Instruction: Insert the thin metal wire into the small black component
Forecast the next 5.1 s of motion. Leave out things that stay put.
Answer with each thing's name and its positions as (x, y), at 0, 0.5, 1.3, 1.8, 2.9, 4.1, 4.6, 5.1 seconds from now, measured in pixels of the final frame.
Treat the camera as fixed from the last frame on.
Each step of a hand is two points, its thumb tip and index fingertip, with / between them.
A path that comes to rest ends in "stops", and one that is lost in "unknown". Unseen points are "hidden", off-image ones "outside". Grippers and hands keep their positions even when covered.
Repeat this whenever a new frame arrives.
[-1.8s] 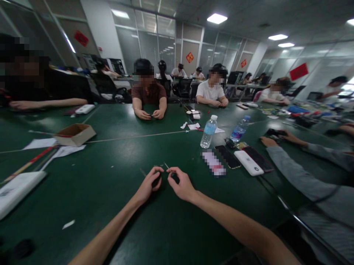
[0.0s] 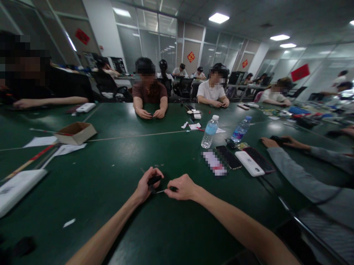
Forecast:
small black component: (154, 180) (153, 180) (152, 179) (153, 179) (161, 183) stops
small dark-handled screwdriver: (170, 189) (173, 181) (176, 197) (171, 175) (171, 177) stops
left hand: (154, 168)/(162, 177) (152, 167)/(160, 176) (151, 167)/(160, 174) (152, 168)/(161, 174) (159, 173)/(166, 178) (161, 174)/(166, 180) stops
right hand: (168, 191)/(171, 190) (169, 182)/(171, 183) (183, 214)/(178, 205) (165, 184)/(166, 180) (164, 182)/(166, 184) stops

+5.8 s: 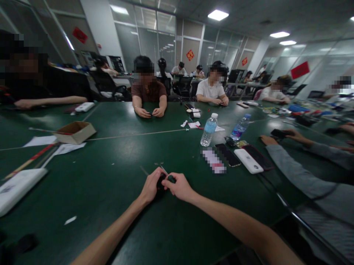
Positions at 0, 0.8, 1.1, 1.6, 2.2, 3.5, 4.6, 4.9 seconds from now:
right hand: (163, 182)/(164, 184) (164, 180)/(166, 177) (164, 180)/(166, 176) (164, 180)/(164, 180) (164, 178)/(166, 179) (165, 176)/(168, 177) (163, 182)/(168, 181) (163, 183)/(169, 182)

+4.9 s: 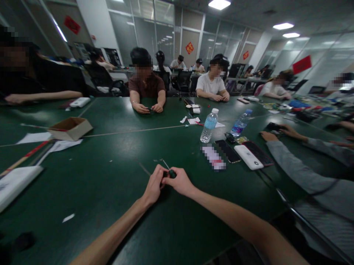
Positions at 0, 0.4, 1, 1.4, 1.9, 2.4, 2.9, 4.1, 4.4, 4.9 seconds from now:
small black component: (165, 175) (161, 176) (155, 172) (154, 172) (155, 173) (156, 172) (156, 172) (159, 175) (158, 174) (155, 171)
small dark-handled screwdriver: (171, 172) (177, 167) (181, 162) (176, 171) stops
left hand: (162, 170)/(168, 174) (160, 167)/(168, 172) (156, 163)/(162, 167) (155, 163)/(161, 167) (158, 165)/(161, 166) (158, 164)/(162, 166) (158, 164)/(162, 166) (160, 167)/(166, 170) (159, 165)/(165, 168) (156, 163)/(162, 166)
right hand: (162, 180)/(168, 179) (170, 169)/(172, 174) (177, 162)/(175, 167) (172, 172)/(173, 172) (172, 172)/(172, 171) (172, 171)/(172, 170) (172, 172)/(172, 170) (173, 173)/(173, 173) stops

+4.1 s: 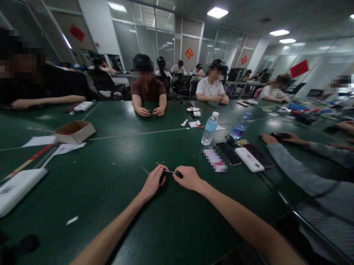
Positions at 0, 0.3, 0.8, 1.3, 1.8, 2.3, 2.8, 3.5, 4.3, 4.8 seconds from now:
left hand: (163, 169)/(169, 172) (162, 167)/(167, 170) (159, 165)/(165, 168) (161, 166)/(166, 169) (163, 169)/(168, 174) (159, 167)/(165, 170) stops

